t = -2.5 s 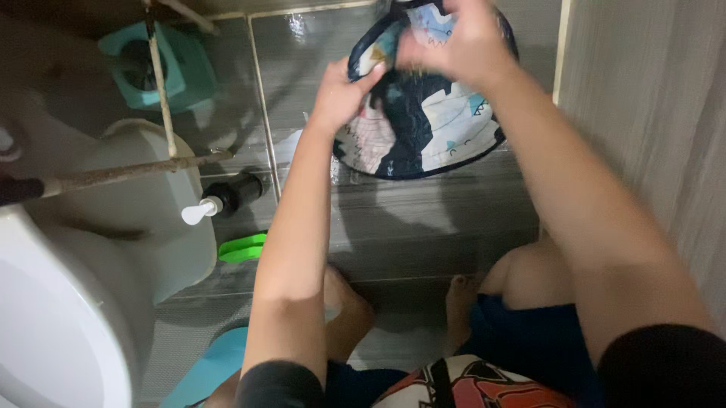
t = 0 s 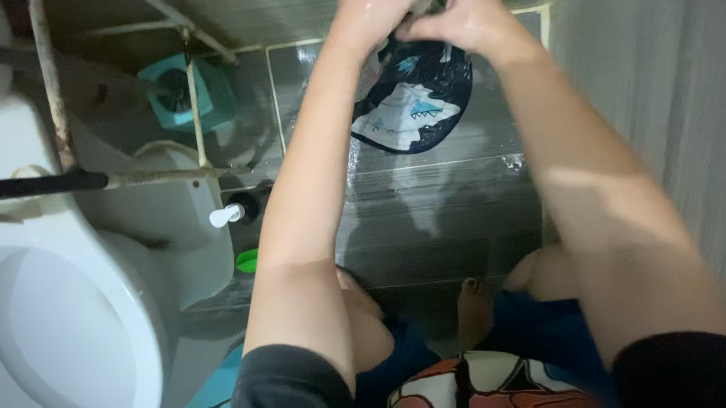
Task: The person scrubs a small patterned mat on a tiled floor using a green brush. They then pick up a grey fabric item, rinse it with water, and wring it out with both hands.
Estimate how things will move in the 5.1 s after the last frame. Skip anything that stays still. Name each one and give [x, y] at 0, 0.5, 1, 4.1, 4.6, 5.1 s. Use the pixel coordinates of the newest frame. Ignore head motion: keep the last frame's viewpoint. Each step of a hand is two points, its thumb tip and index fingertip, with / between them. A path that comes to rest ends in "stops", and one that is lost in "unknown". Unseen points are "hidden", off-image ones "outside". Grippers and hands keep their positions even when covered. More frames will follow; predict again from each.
patterned fabric mat with grey back and navy trim: [411, 91] [402, 79] [409, 62] hidden [396, 37] [386, 29]
right hand: [405, 29]/[412, 5] outside outside unknown

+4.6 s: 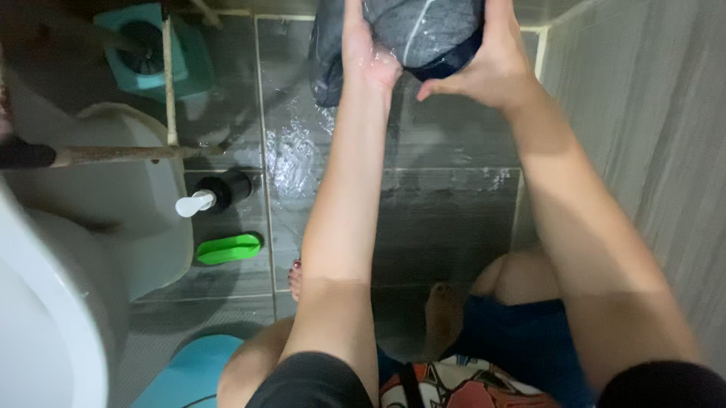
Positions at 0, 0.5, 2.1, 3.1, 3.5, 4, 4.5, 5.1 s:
patterned fabric mat with grey back and navy trim: [414, 32] [403, 22] [402, 45] [474, 92] [421, 91] [445, 95] [428, 91] [410, 127]
left hand: outside outside [315, 104]/[372, 103] [367, 64]/[383, 110] [378, 114]/[394, 143] [372, 104]/[399, 84] [396, 96]/[402, 28] [433, 241]/[437, 222]
right hand: [420, 95]/outside outside outside [536, 45]/[545, 24] [449, 78]/[464, 26] [558, 60]/[506, 51] [525, 33]/[489, 42] [398, 81]/[394, 82]

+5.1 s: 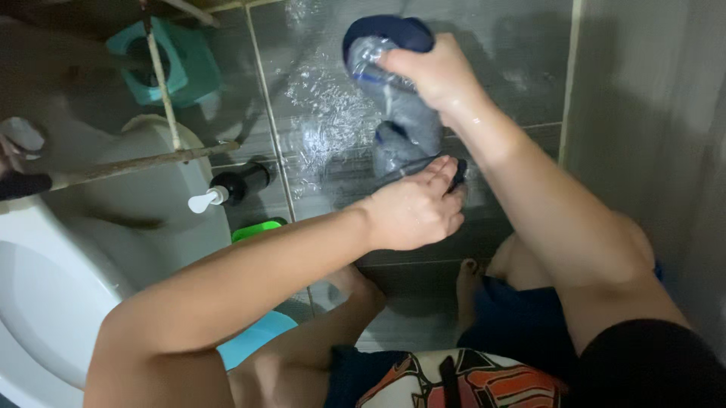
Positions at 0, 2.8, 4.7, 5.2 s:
patterned fabric mat with grey back and navy trim: [403, 108] [388, 21] [411, 44] [415, 13]
left hand: [442, 226]/[447, 204] outside outside [334, 14]/[344, 30]
right hand: [382, 60]/[382, 60] outside unknown

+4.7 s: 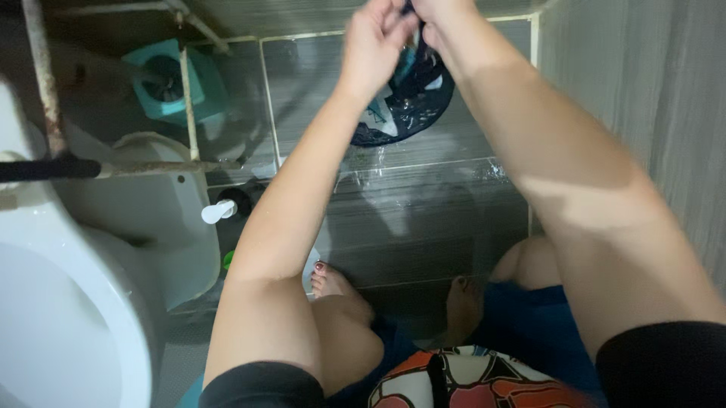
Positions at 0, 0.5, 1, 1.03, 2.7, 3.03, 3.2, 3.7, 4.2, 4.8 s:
patterned fabric mat with grey back and navy trim: [411, 91] [414, 65] [418, 39] [424, 39] hidden hidden [334, 55] [350, 161] [442, 403] outside
left hand: [413, 22]/[413, 1] [335, 57]/[338, 73] [345, 45]/[399, 73] [346, 42]/[404, 65] unknown

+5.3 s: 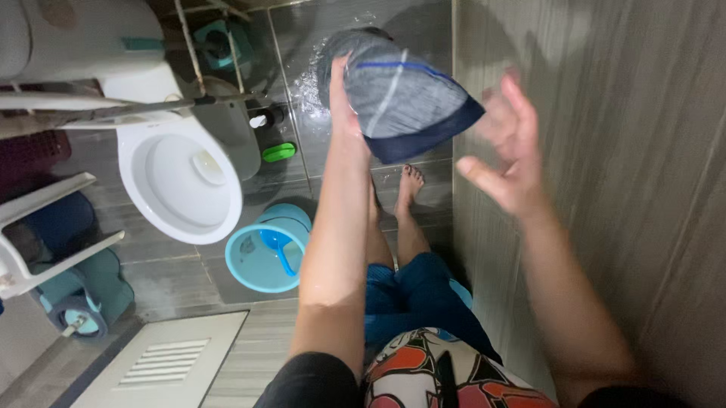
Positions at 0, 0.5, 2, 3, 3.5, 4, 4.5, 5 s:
patterned fabric mat with grey back and navy trim: [397, 96] [371, 108] [426, 68] [385, 112] [332, 105] [367, 90] [339, 63] [404, 60]
left hand: [344, 51]/[370, 51] [388, 73]/[402, 84] [424, 135]/[420, 106] [383, 84]/[399, 93] [389, 168]/[383, 124] [398, 201]/[387, 153] [360, 83]/[352, 57] [406, 80]/[409, 68]
right hand: [469, 159]/[521, 77] [388, 193]/[335, 163] [411, 98]/[400, 113] [385, 164]/[413, 116] [467, 78]/[461, 91] [379, 71]/[362, 94] [443, 28]/[410, 44] [458, 29]/[441, 22]

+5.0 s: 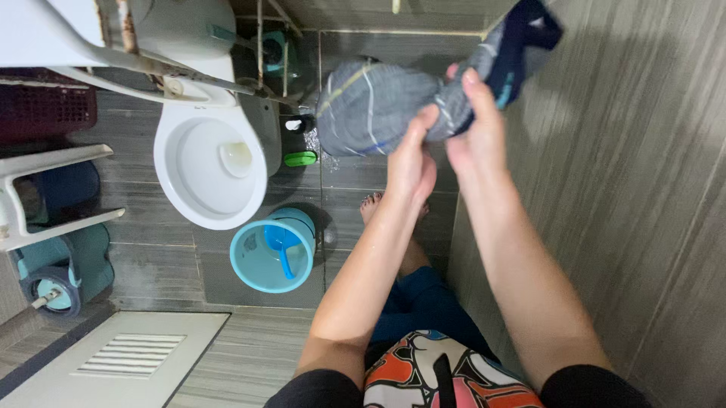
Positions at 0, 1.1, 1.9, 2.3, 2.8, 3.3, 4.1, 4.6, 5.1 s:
patterned fabric mat with grey back and navy trim: [425, 96] [443, 152] [345, 108] [418, 94] [402, 131] [431, 154] [407, 135] [412, 135] [338, 209]
left hand: [425, 115]/[427, 105] [285, 125]/[343, 111] [390, 156]/[400, 179] [365, 143]/[380, 125] [386, 164]/[370, 124] [476, 243]/[491, 224] [460, 177]/[469, 160] [409, 195]/[373, 123] [366, 178]/[343, 163]
right hand: [481, 77]/[464, 69] [537, 100]/[503, 75] [378, 150]/[367, 64] [401, 153]/[408, 90] [539, 50]/[507, 58] [379, 79]/[375, 79] [373, 97]/[390, 64] unknown

